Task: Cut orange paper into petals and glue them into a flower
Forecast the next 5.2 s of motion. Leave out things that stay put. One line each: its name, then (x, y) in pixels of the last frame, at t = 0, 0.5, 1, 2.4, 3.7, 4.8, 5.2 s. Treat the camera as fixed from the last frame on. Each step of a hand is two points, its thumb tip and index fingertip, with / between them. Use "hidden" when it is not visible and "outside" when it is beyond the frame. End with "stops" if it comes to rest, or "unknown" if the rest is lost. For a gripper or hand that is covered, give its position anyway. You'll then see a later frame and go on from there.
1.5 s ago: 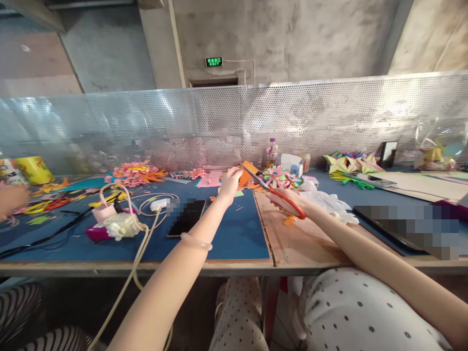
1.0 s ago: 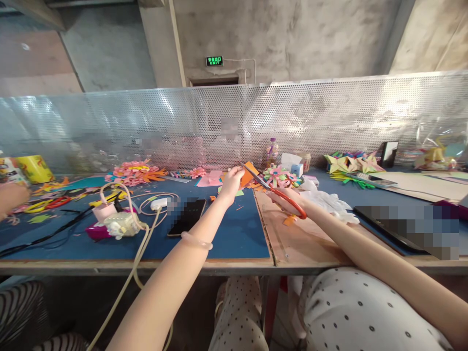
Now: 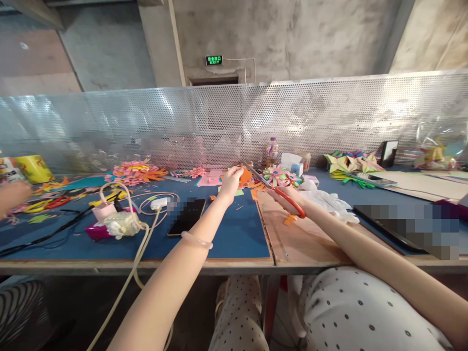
scissors with red and yellow handles: (276, 191) (276, 204) (262, 214) stops
left hand: (243, 169)/(244, 172) (241, 170)/(241, 170) (244, 172)/(243, 170) (253, 184)/(256, 180) (256, 178)/(255, 177) (256, 177)/(255, 178) (258, 180)/(258, 180)
right hand: (267, 191)/(278, 199) (270, 203)/(278, 203) (259, 209)/(261, 209) (257, 181)/(259, 178) (256, 180)/(258, 180) (256, 179)/(261, 179) (257, 178)/(254, 179)

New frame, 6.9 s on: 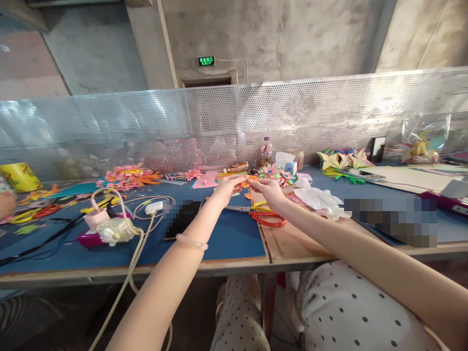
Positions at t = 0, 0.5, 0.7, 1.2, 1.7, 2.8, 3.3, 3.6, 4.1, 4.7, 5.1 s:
right hand: (250, 180)/(249, 186) (250, 180)/(252, 185) (251, 179)/(251, 183) (253, 178)/(251, 181) (253, 178)/(254, 183) (247, 184)/(249, 191) (244, 187)/(246, 193) (244, 187)/(247, 193) (242, 188)/(243, 194) (241, 191)/(243, 197) (241, 192)/(245, 198)

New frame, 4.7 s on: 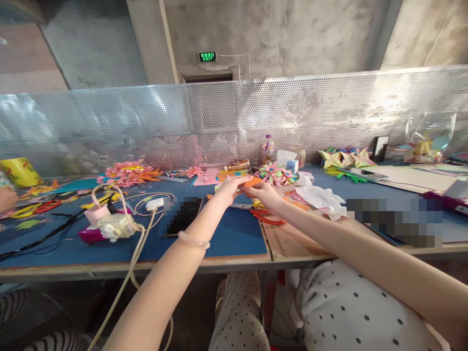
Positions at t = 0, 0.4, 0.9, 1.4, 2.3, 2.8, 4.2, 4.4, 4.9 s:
scissors with red and yellow handles: (259, 211) (259, 211) (259, 211) (259, 211) (259, 211) (260, 210) (263, 172) (264, 173) (275, 178)
folded orange paper: (253, 181) (253, 182) (248, 178) (248, 176) (250, 182) (249, 180) (259, 180) (262, 183) (242, 167)
left hand: (251, 179)/(251, 178) (251, 179)/(251, 178) (247, 175)/(246, 174) (247, 177)/(245, 176) (252, 178)/(250, 177) (250, 179)/(248, 178) (259, 178)/(259, 176) (261, 181)/(261, 179) (242, 166)/(237, 163)
right hand: (243, 189)/(244, 194) (243, 189)/(246, 196) (244, 188)/(245, 191) (256, 179)/(255, 182) (255, 181)/(256, 184) (255, 205)/(264, 205) (259, 185)/(264, 172) (258, 190)/(267, 172) (269, 183)/(270, 182)

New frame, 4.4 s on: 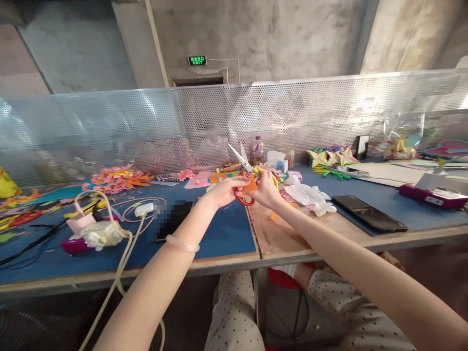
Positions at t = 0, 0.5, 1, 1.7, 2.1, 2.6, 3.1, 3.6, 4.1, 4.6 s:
scissors with red and yellow handles: (252, 175) (262, 179) (255, 186) stops
folded orange paper: (250, 184) (231, 169) stops
left hand: (249, 183)/(249, 181) (230, 168)/(225, 166) (230, 168)/(226, 165) (233, 168)/(230, 163) stops
right hand: (247, 191)/(256, 173) (258, 184)/(259, 183) (253, 195)/(253, 195) (254, 196)/(258, 197) (254, 196)/(260, 196) (254, 195)/(260, 196) (254, 196)/(260, 197) stops

